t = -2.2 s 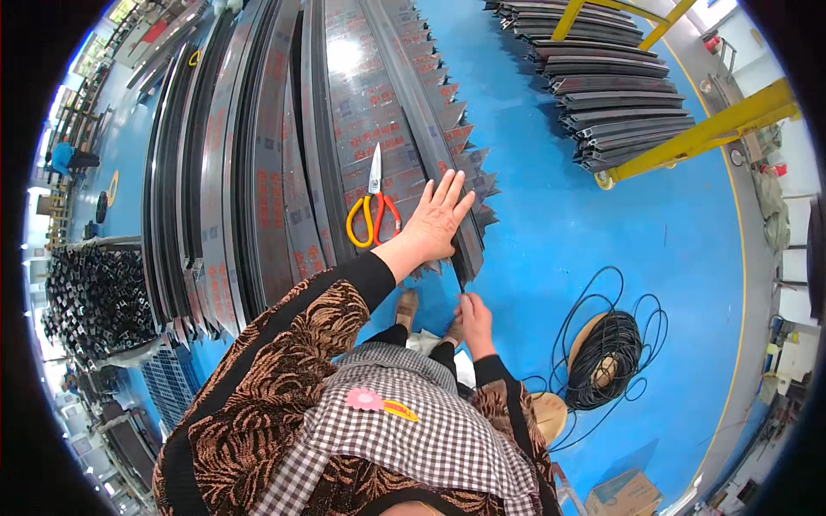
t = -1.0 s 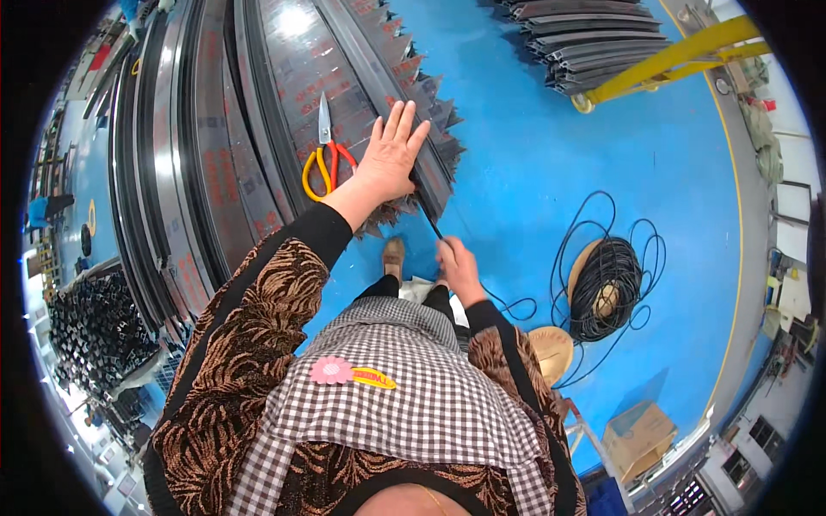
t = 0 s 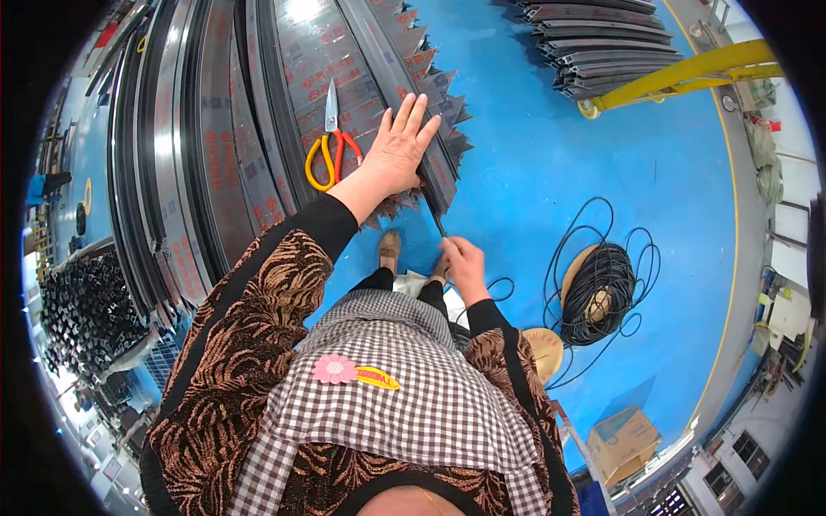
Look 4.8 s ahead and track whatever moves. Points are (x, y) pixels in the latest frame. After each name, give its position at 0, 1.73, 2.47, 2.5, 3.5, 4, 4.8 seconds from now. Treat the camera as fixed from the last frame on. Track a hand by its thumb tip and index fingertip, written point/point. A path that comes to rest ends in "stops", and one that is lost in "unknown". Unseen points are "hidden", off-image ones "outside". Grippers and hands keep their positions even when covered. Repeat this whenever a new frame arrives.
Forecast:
right hand: (447, 251)/(444, 252) (440, 233)/(438, 233) (445, 245)/(443, 243) (445, 245)/(443, 243) (450, 243)/(446, 243) (441, 236)/(442, 228) (440, 233)/(442, 233)

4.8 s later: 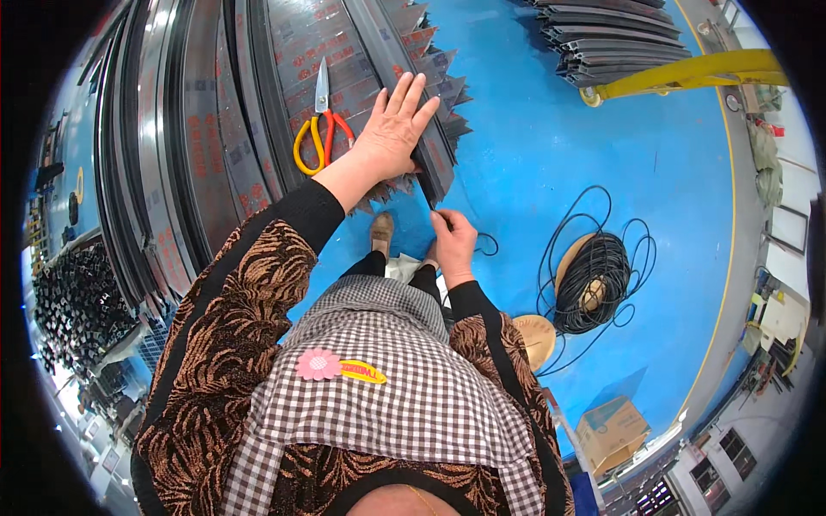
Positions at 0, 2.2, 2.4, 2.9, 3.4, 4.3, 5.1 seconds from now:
black rubber sealing strip: (434, 212) (435, 219) (431, 211) (508, 301) (637, 295) (428, 199) (431, 215)
right hand: (435, 220)/(438, 219) (438, 225)/(436, 221) (433, 223)/(433, 218) (596, 386)/(596, 384) (641, 368)/(648, 358) (428, 205)/(422, 211) (433, 224)/(433, 220)

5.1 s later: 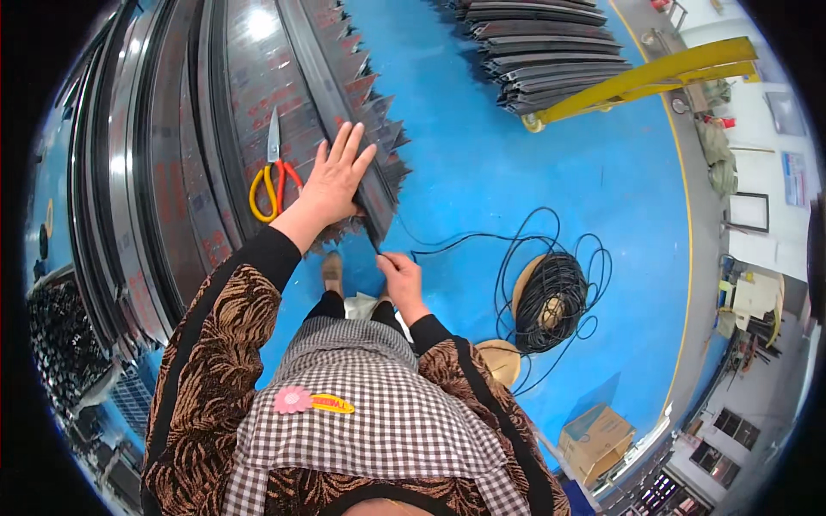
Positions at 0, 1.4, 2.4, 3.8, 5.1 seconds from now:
scissors with red and yellow handles: (274, 166) (274, 166) (274, 166) (360, 304) (477, 351)
black rubber sealing strip: (379, 253) (400, 248) (384, 260) (401, 263) (454, 291)
left hand: (353, 206)/(372, 147) (373, 183)/(386, 148) (387, 178)/(393, 153) (376, 256)/(392, 262) (442, 300)/(452, 292)
right hand: (382, 261)/(382, 257) (404, 254)/(400, 250) (342, 263)/(343, 241) (342, 319)/(356, 298) (455, 365)/(470, 336)

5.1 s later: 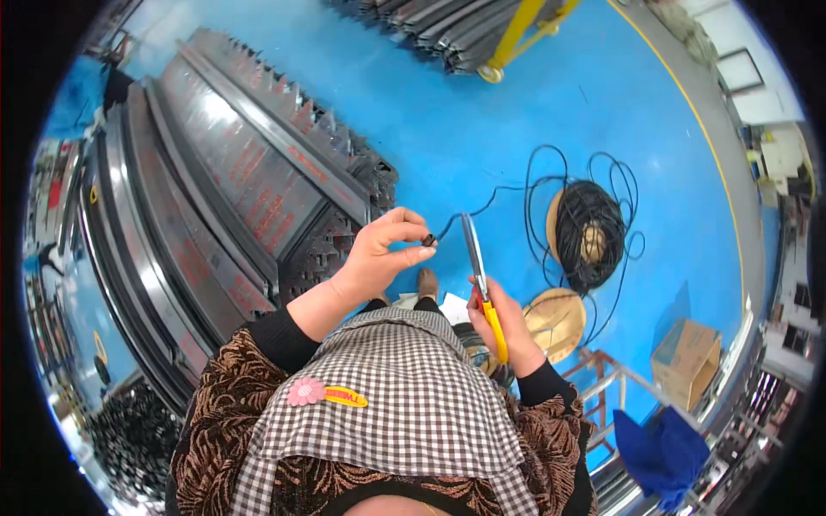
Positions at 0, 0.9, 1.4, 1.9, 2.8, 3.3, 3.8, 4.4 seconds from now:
scissors with red and yellow handles: (483, 290) (520, 283) (542, 298) (528, 250) (256, 165) stops
black rubber sealing strip: (430, 240) (451, 245) (461, 278) (424, 278) (285, 351) (284, 326) (285, 277) (279, 290)
long gray metal profile: (200, 187) (200, 187) (200, 187) (200, 187) (200, 187) (166, 205) (169, 216) (178, 207)
left hand: (422, 252)/(429, 242) (454, 261)/(457, 254) (459, 285)/(463, 276) (433, 288)/(430, 279) (290, 361)/(286, 353) (288, 330)/(285, 321) (279, 287)/(276, 280) (273, 299)/(271, 286)
right hand: (473, 313)/(476, 281) (515, 298)/(510, 262) (559, 303)/(541, 277) (530, 269)/(517, 237) (254, 230)/(261, 219) (258, 240)/(268, 233) (246, 237)/(256, 225) (243, 233)/(253, 220)

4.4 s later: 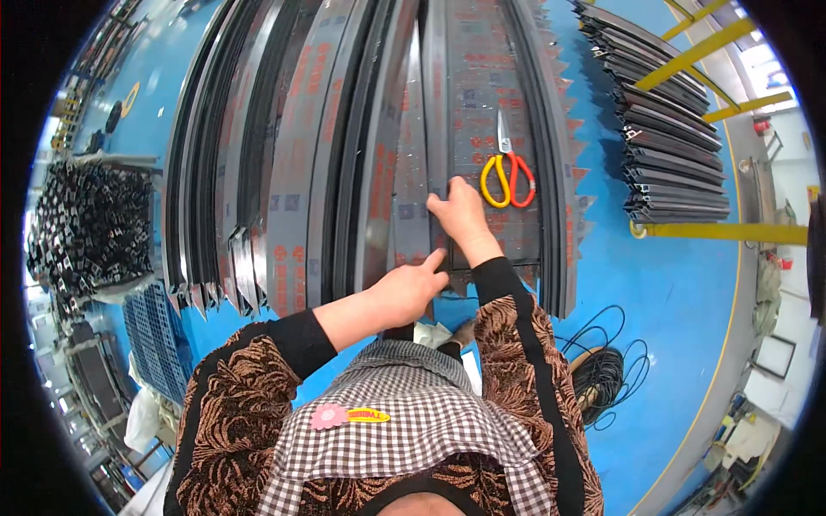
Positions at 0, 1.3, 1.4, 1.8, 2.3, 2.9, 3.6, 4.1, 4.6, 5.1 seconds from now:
scissors with red and yellow handles: (506, 160) (515, 173) (517, 182) stops
black rubber sealing strip: (439, 294) (465, 310) (471, 299) (523, 323) (490, 239) (461, 242) (458, 246) (458, 247) (461, 245) (498, 256)
long gray metal profile: (439, 123) (459, 147) (459, 147) (455, 131) (485, 169) (478, 153) (478, 145) (478, 152) (475, 151) (506, 184)
long gray metal profile with red print: (382, 142) (382, 142) (382, 142) (382, 142) (382, 142) (418, 134) (334, 147) (248, 147) (253, 152) (361, 113)
left hand: (425, 295)/(433, 283) (466, 321)/(471, 316) (480, 313)/(485, 307) (459, 186)/(440, 167) (488, 282)/(460, 265) (408, 167)/(385, 142) (328, 176)/(325, 168) (249, 169)/(248, 161) (244, 180)/(235, 178) (396, 169)/(387, 151)
right hand: (435, 198)/(451, 196) (509, 225)/(514, 207) (491, 275)/(483, 258) (511, 344)/(501, 350) (493, 263)/(501, 264) (474, 263)/(490, 257) (469, 265)/(487, 259) (469, 265)/(487, 259) (470, 265)/(487, 261) (508, 282)/(525, 276)

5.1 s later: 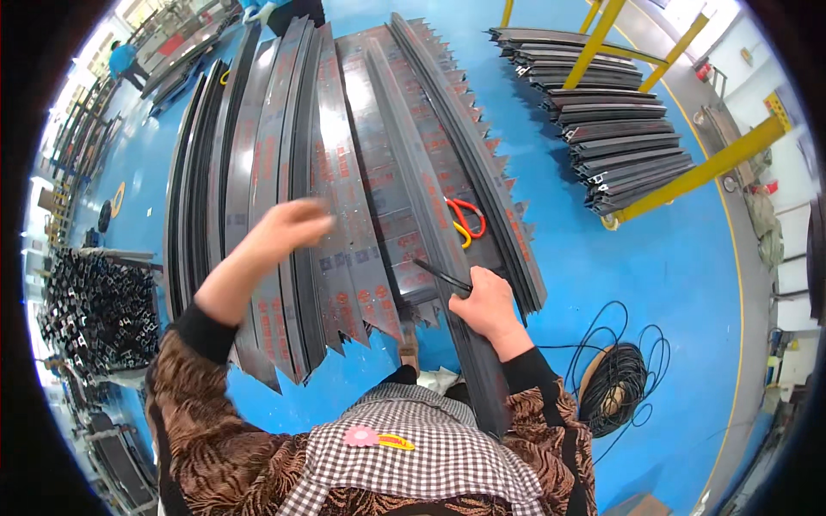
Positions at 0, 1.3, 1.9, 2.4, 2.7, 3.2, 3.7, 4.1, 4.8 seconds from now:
black rubber sealing strip: (443, 276) (657, 486) (632, 510) (505, 413) (476, 374) (499, 365) (525, 410) (564, 430) (490, 415)
long gray metal profile: (430, 213) (689, 407) (545, 346) (435, 272) (407, 247) (420, 269) (418, 280) (433, 278) (432, 280)
right hand: (459, 297)/(473, 287) (647, 478)/(642, 478) (617, 507)/(647, 493) (480, 444)/(506, 420) (446, 386)/(469, 364) (503, 386)/(495, 380) (526, 429)/(523, 420) (558, 443)/(553, 439) (489, 424)/(487, 425)

